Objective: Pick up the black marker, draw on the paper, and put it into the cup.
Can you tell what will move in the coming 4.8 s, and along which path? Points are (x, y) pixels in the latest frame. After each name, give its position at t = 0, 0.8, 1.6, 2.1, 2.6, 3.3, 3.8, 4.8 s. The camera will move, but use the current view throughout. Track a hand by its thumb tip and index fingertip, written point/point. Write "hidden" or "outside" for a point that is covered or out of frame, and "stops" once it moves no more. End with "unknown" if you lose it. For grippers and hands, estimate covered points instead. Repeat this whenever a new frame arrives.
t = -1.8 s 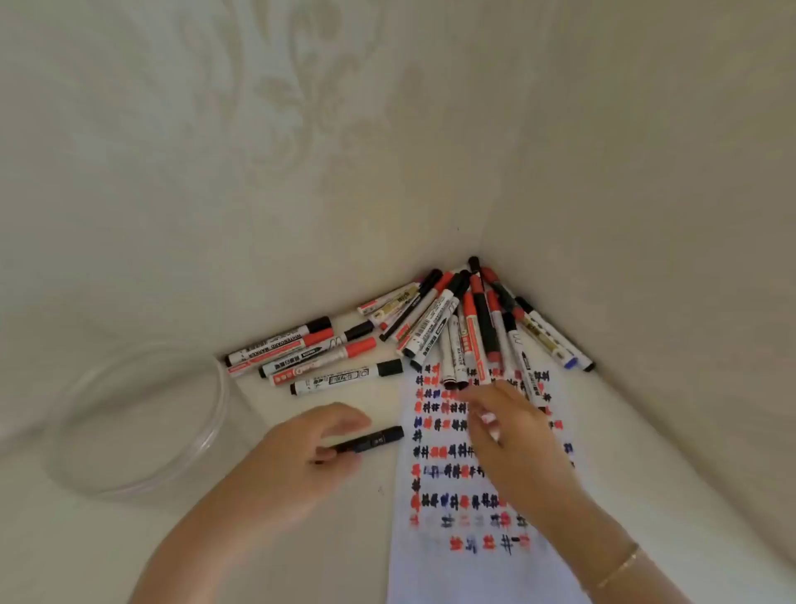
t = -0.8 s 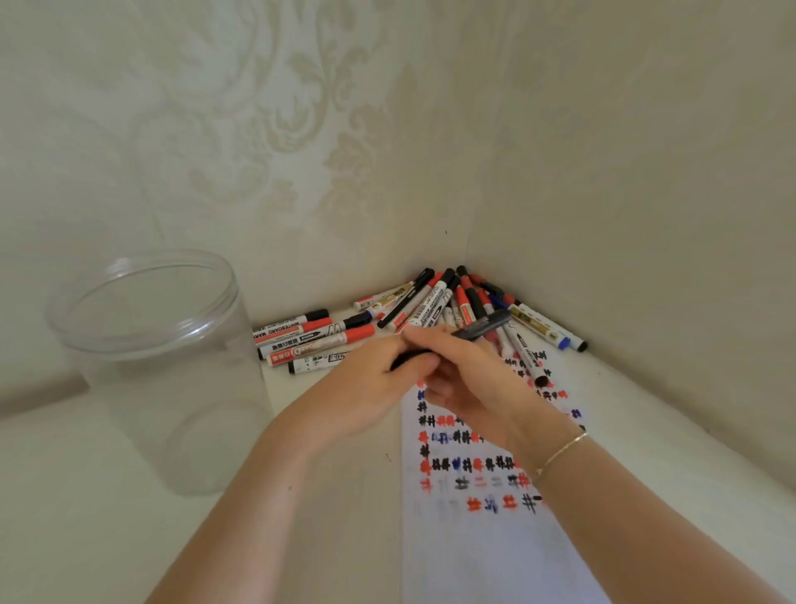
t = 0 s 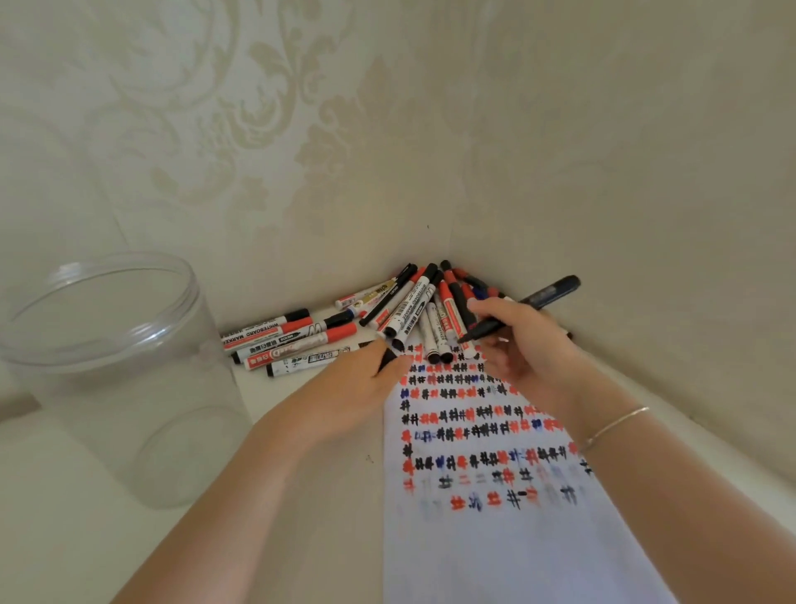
all-black marker: (520, 309) (507, 410) (506, 426) (503, 427) (502, 427) (518, 361) (481, 356) (442, 352)
left hand: (416, 353)/(393, 379) (444, 417)/(407, 398) (438, 459)/(404, 407) (439, 461)/(404, 408) (439, 460)/(406, 408) (430, 371)/(418, 384) (441, 382)/(441, 385) (394, 338)/(386, 384)
right hand: (464, 307)/(484, 325) (441, 405)/(460, 423) (445, 432)/(469, 450) (446, 434)/(465, 447) (443, 434)/(461, 447) (463, 334)/(464, 345) (442, 335)/(454, 350) (407, 327)/(403, 360)

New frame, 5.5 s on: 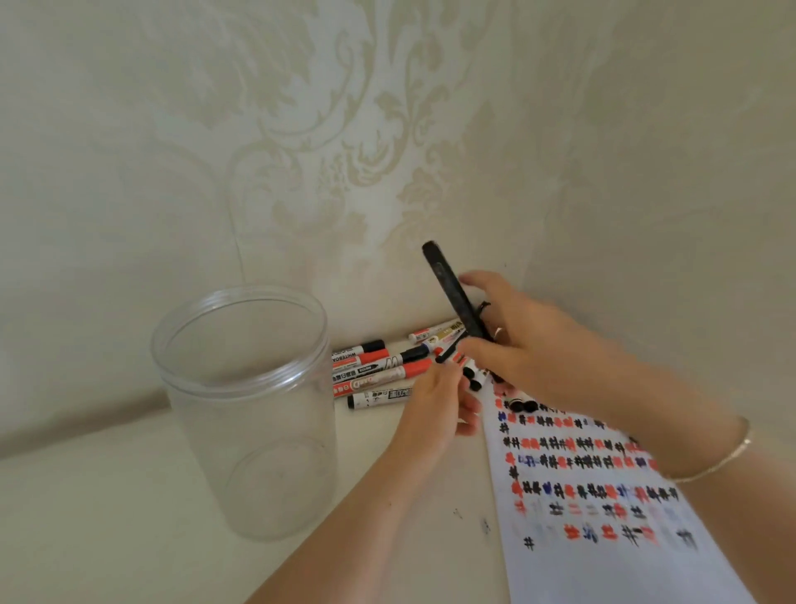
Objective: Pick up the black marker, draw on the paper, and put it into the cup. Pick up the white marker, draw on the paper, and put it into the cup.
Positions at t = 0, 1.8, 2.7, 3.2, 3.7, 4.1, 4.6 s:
all-black marker: (458, 299) (302, 445) stops
white marker with black cap: (383, 396) (431, 338) (515, 348) (525, 328) (591, 307) (604, 472) (597, 479)
left hand: (456, 367)/(470, 387) (440, 332)/(454, 343) (486, 355)/(496, 371) (503, 341)/(489, 399) (478, 364)/(487, 401) (507, 433)/(487, 424) (506, 452)/(485, 441)
right hand: (452, 340)/(452, 305) (429, 236)/(407, 241) (478, 329)/(493, 339) (493, 325)/(523, 329) (541, 287)/(543, 307) (560, 486)/(580, 500) (554, 490)/(562, 505)

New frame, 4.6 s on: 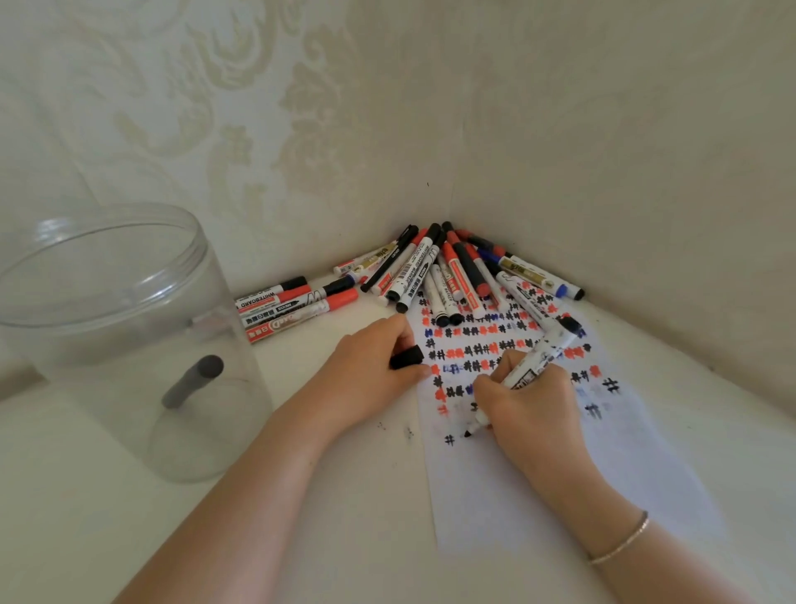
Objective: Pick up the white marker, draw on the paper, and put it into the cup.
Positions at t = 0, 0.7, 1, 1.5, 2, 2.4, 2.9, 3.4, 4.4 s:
white marker with black cap: (525, 374) (520, 379) (522, 376) (564, 327) (502, 319) (470, 271) (463, 185) hidden (208, 335)
left hand: (435, 362)/(413, 355) (438, 364)/(414, 355) (439, 365)/(413, 355) (445, 359)/(440, 341) (462, 358)/(464, 334) (421, 272)/(425, 278) (428, 151)/(413, 184) outside (191, 76)/(204, 124)
right hand: (482, 389)/(488, 401) (479, 394)/(489, 406) (481, 389)/(491, 401) (490, 301)/(490, 314) (455, 302)/(465, 313) (481, 243)/(441, 267) (470, 177)/(435, 232) (429, 286)/(449, 253) (436, 241)/(443, 245)

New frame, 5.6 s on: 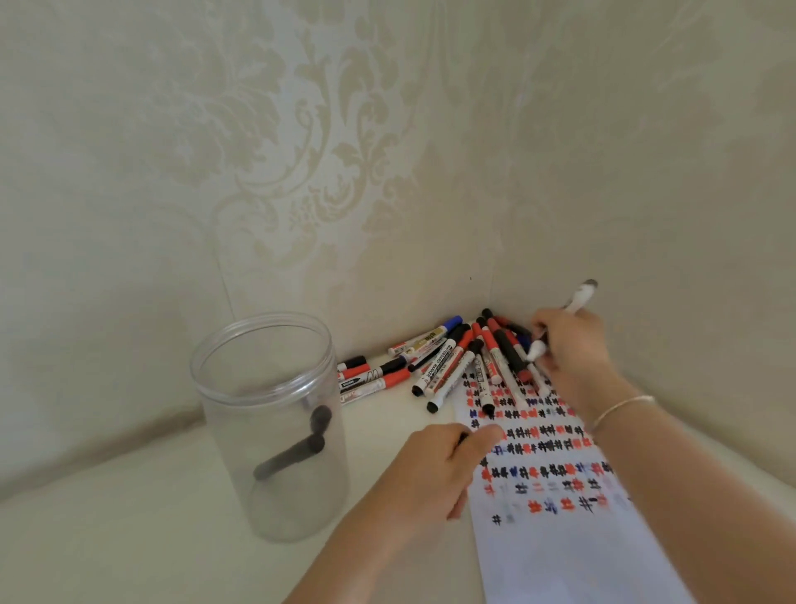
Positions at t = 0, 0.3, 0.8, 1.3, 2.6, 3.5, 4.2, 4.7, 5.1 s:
white marker with black label band: (562, 320) (500, 322) (338, 405) (383, 377) (576, 455) (601, 466) (574, 457) (598, 449) (580, 404)
clear plastic jar: (276, 426) (276, 426) (276, 432) (311, 394) stops
left hand: (504, 419)/(472, 469) (443, 339)/(468, 340) (297, 278)/(330, 263) (339, 253)/(362, 251) (501, 453)/(484, 440) (501, 453)/(484, 440) (500, 452)/(484, 440) (496, 446)/(491, 432) (484, 433)/(492, 397)
right hand: (530, 323)/(534, 323) (467, 306)/(470, 324) (281, 456)/(293, 362) (331, 408)/(351, 330) (537, 460)/(562, 473) (517, 428)/(525, 447) (518, 466)/(542, 486) (522, 440)/(542, 461) (524, 376)/(525, 385)

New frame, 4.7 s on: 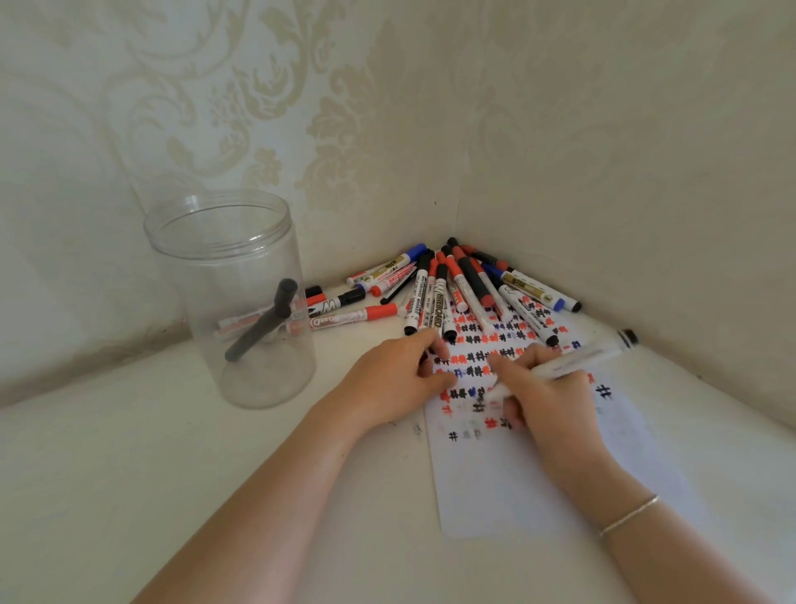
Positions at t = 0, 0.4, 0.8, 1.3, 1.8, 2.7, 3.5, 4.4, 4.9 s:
white marker with black label band: (560, 366) (546, 320) (520, 322) (489, 315) (477, 323) (172, 94) (282, 329) stops
white marker with WHITEBOARD lettering: (439, 301) (439, 301) (439, 301) (439, 301) (439, 301) hidden (420, 261) (503, 273) (570, 238)
left hand: (459, 370)/(454, 357) (447, 357)/(456, 320) (453, 358)/(450, 331) (446, 310)/(450, 324) (444, 304)/(447, 321) (217, 75)/(159, 2) (321, 131)/(330, 110) (483, 296)/(440, 344) (438, 290)/(435, 334)
right hand: (485, 362)/(504, 382) (490, 295)/(491, 305) (469, 304)/(481, 315) (479, 296)/(458, 313) (466, 307)/(454, 325) (424, 311)/(428, 284) (422, 263)/(406, 248) (456, 292)/(484, 287) (530, 240)/(552, 247)

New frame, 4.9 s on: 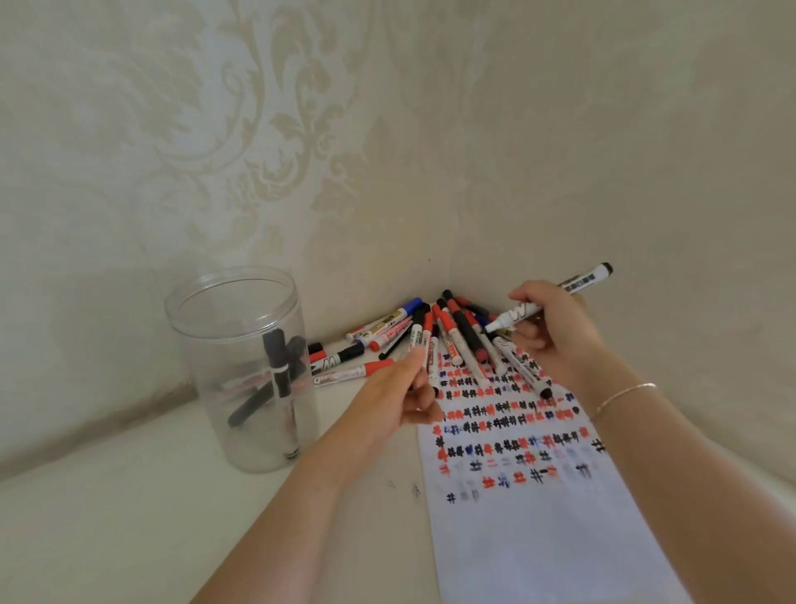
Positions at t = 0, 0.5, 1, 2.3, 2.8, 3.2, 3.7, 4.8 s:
white marker with WHITEBOARD lettering: (550, 296) (538, 422) (533, 422) (547, 371) (508, 365) (498, 314) (207, 195) (250, 333)
left hand: (428, 349)/(427, 391) (445, 417)/(431, 403) (444, 420)/(430, 405) (466, 409)/(472, 410) (463, 380)/(480, 391) (454, 333)/(459, 354) (200, 123)/(183, 126) (382, 281)/(394, 210)
right hand: (514, 298)/(533, 305) (495, 433)/(511, 443) (494, 441)/(505, 452) (491, 348)/(489, 368) (461, 360)/(463, 373) (435, 326)/(416, 331) (453, 335)/(453, 330) (420, 271)/(407, 273)

